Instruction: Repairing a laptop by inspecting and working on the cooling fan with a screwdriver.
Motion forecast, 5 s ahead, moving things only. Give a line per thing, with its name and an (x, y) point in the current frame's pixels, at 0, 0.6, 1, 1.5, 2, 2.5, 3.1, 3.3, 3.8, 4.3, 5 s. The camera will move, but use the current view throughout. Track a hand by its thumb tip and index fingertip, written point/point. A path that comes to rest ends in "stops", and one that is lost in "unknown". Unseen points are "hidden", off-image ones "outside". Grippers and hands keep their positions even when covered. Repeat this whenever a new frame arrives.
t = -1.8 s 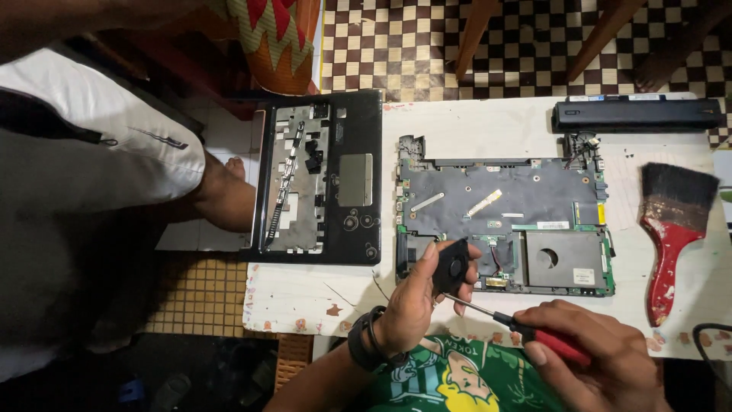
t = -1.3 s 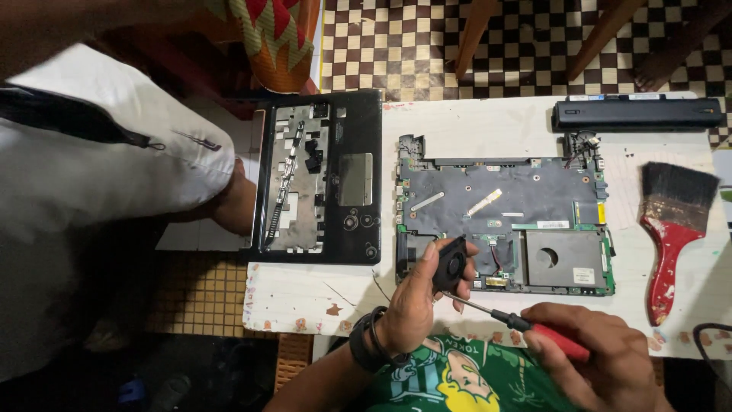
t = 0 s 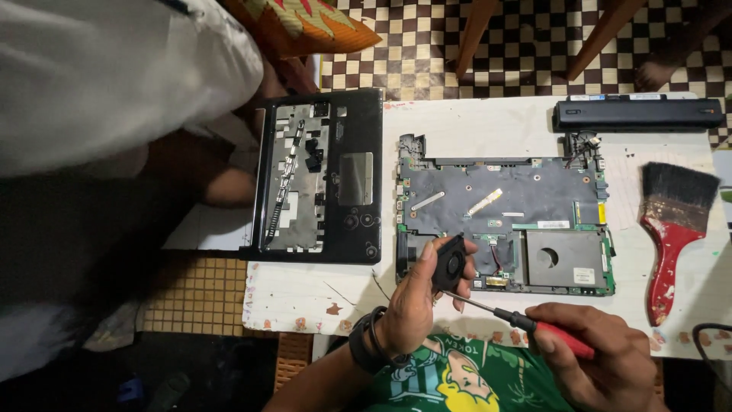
small black laptop cooling fan: (450, 264) (450, 264) (451, 264) (452, 265) (448, 261) (442, 257) (445, 257) (445, 257) (441, 255) (436, 253) (433, 251)
red-handled screwdriver: (527, 324) (524, 326) (524, 326) (522, 323) (520, 312) (517, 308) (517, 302) (518, 308) (515, 303) (512, 299) (507, 300)
left hand: (428, 249)/(475, 250) (428, 247)/(474, 250) (430, 248)/(476, 251) (431, 248)/(475, 251) (429, 251)/(470, 247) (421, 246)/(464, 243) (423, 249)/(466, 243) (424, 251)/(467, 243) (420, 248)/(463, 241) (415, 248)/(457, 237) (412, 245)/(453, 235)
right hand: (545, 337)/(535, 312) (533, 348)/(530, 315) (528, 350)/(521, 317) (529, 343)/(517, 327) (548, 331)/(535, 313) (551, 326)/(535, 270) (544, 321)/(549, 296) (553, 328)/(538, 307) (542, 319)/(544, 296) (537, 309)/(532, 304) (532, 317)/(523, 290)

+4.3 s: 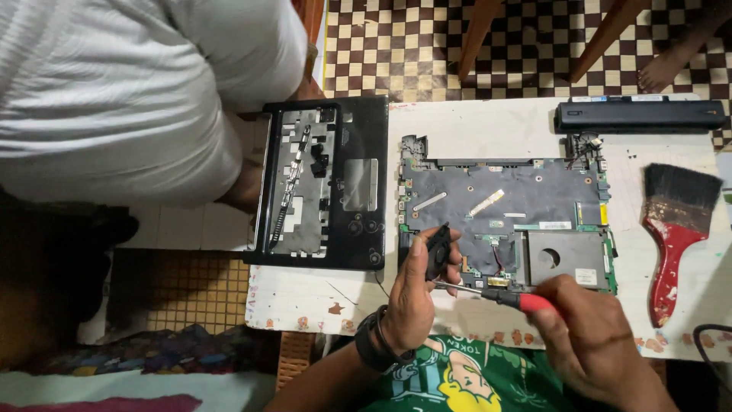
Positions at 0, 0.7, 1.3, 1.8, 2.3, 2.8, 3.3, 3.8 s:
right hand: (537, 309)/(533, 303) (532, 316)/(523, 290) (530, 315)/(535, 323) (547, 333)/(544, 284) (526, 324)/(544, 303) (529, 318)/(529, 304) (530, 321)/(539, 281) (533, 316)/(532, 292)

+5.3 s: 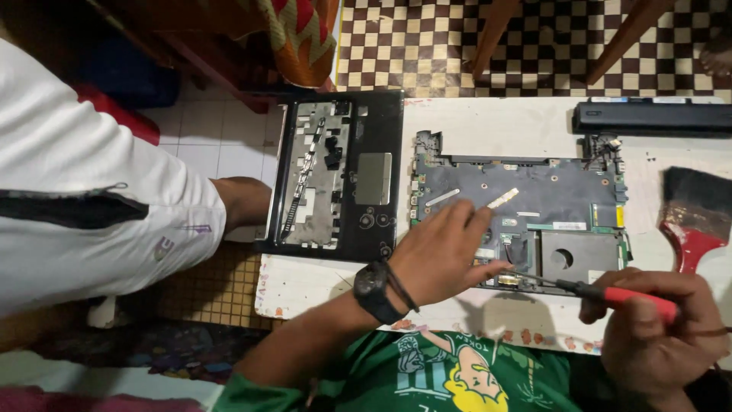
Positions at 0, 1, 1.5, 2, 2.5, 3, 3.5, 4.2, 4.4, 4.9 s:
small black laptop cooling fan: hidden hidden hidden (577, 255) (561, 248) (529, 240) (519, 251) (523, 256) (507, 240) (499, 240)
red-handled screwdriver: (597, 293) (588, 276) (584, 270) (595, 271) (594, 275) (593, 279) (571, 276) (567, 278) (573, 266) (624, 340)
left hand: (510, 268)/(490, 216) (532, 252)/(549, 233) (554, 261)/(569, 239) (552, 261)/(573, 235) (542, 269)/(548, 244) (508, 243)/(516, 265) (509, 261)/(502, 260) (522, 270)/(516, 268) (506, 256)/(505, 242) (499, 260)/(486, 253)
right hand: (640, 296)/(629, 291) (623, 241)/(621, 239) (549, 269)/(558, 278) (556, 269)/(556, 245) (573, 254)/(562, 276) (544, 266)/(551, 251) (533, 270)/(539, 275) (521, 278)/(545, 290) (533, 272)/(532, 246) (639, 370)/(667, 332)

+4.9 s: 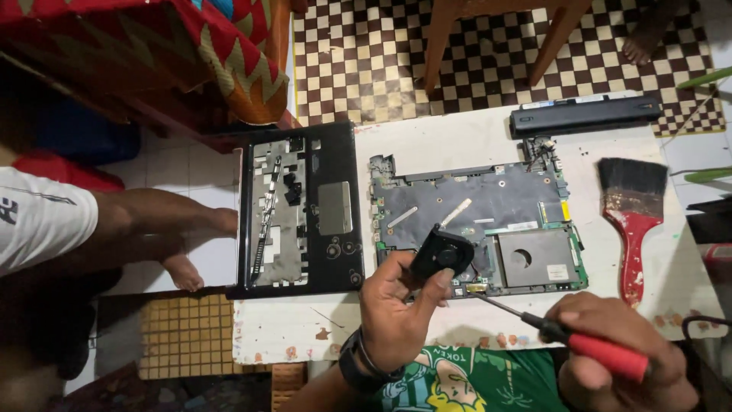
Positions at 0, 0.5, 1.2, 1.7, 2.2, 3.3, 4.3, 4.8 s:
small black laptop cooling fan: (444, 255) (445, 264) (444, 262) (436, 256) (436, 255) (466, 275) (429, 233) (431, 240)
red-handled screwdriver: (563, 335) (540, 339) (539, 336) (517, 325) (504, 321) (532, 309) (528, 280) (520, 291)
left hand: (445, 276)/(435, 270) (449, 286)/(433, 289) (448, 283)/(431, 288) (440, 273)/(428, 278) (442, 270)/(430, 277) (460, 295)/(456, 249) (428, 254)/(433, 242) (435, 262)/(434, 252)
right hand: (578, 363)/(597, 322) (554, 367)/(549, 322) (553, 360)/(554, 318) (509, 346)/(524, 314) (506, 334)/(496, 302) (493, 306)/(511, 315) (537, 286)/(535, 274) (521, 303)/(526, 283)

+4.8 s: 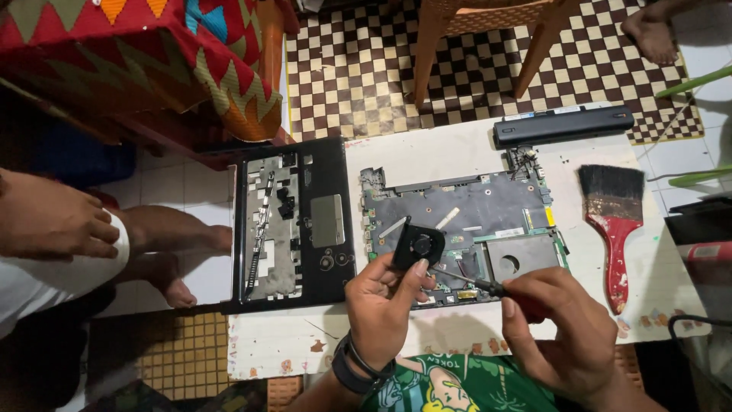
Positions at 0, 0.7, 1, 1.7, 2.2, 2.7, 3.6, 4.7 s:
small black laptop cooling fan: (419, 246) (415, 246) (412, 244) (417, 247) (396, 236) (435, 255) (412, 255) (399, 270)
red-handled screwdriver: (503, 292) (492, 301) (487, 292) (489, 287) (484, 290) (517, 268) (624, 154) (619, 158)
left hand: (423, 268)/(423, 259) (422, 266)/(418, 260) (417, 265)/(413, 259) (424, 265)/(419, 256) (401, 257)/(398, 246) (439, 280)/(423, 241) (424, 264)/(416, 248) (410, 273)/(413, 258)
right hand: (505, 303)/(509, 284) (493, 319)/(500, 294) (489, 313)/(503, 288) (501, 314)/(515, 276) (495, 297)/(510, 299) (535, 263)/(531, 258) (628, 150)/(637, 151) (637, 154)/(641, 156)

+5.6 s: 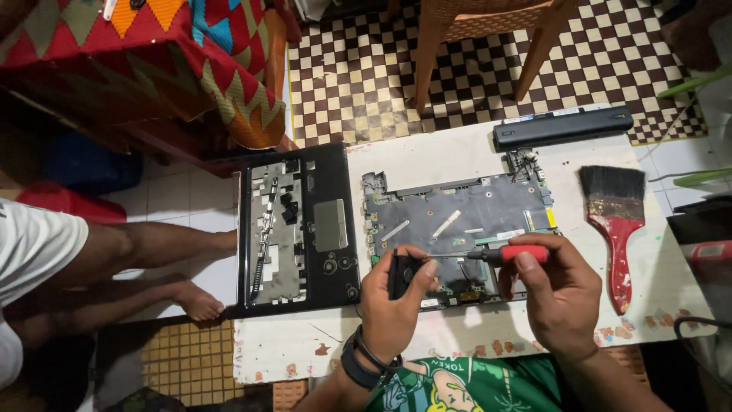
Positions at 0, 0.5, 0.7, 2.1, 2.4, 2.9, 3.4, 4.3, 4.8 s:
small black laptop cooling fan: (403, 275) (399, 275) (402, 276) (393, 277) (388, 276) (389, 277) (389, 280) (391, 282) (400, 272)
red-handled screwdriver: (496, 255) (505, 262) (503, 263) (490, 270) (487, 272) (492, 272) (491, 275) (493, 279) (502, 271)
left hand: (433, 266)/(427, 262) (420, 264)/(427, 264) (419, 265)/(428, 263) (419, 262)/(425, 267) (411, 261)/(419, 267) (410, 262)/(422, 268) (411, 263)/(423, 270) (413, 265)/(425, 270) (366, 250)/(421, 241)
right hand: (522, 257)/(515, 243) (533, 265)/(524, 248) (532, 269)/(524, 252) (515, 287)/(514, 259) (512, 289)/(511, 261) (518, 289)/(518, 259) (518, 290)/(519, 262) (517, 296)/(520, 266) (528, 289)/(532, 259)

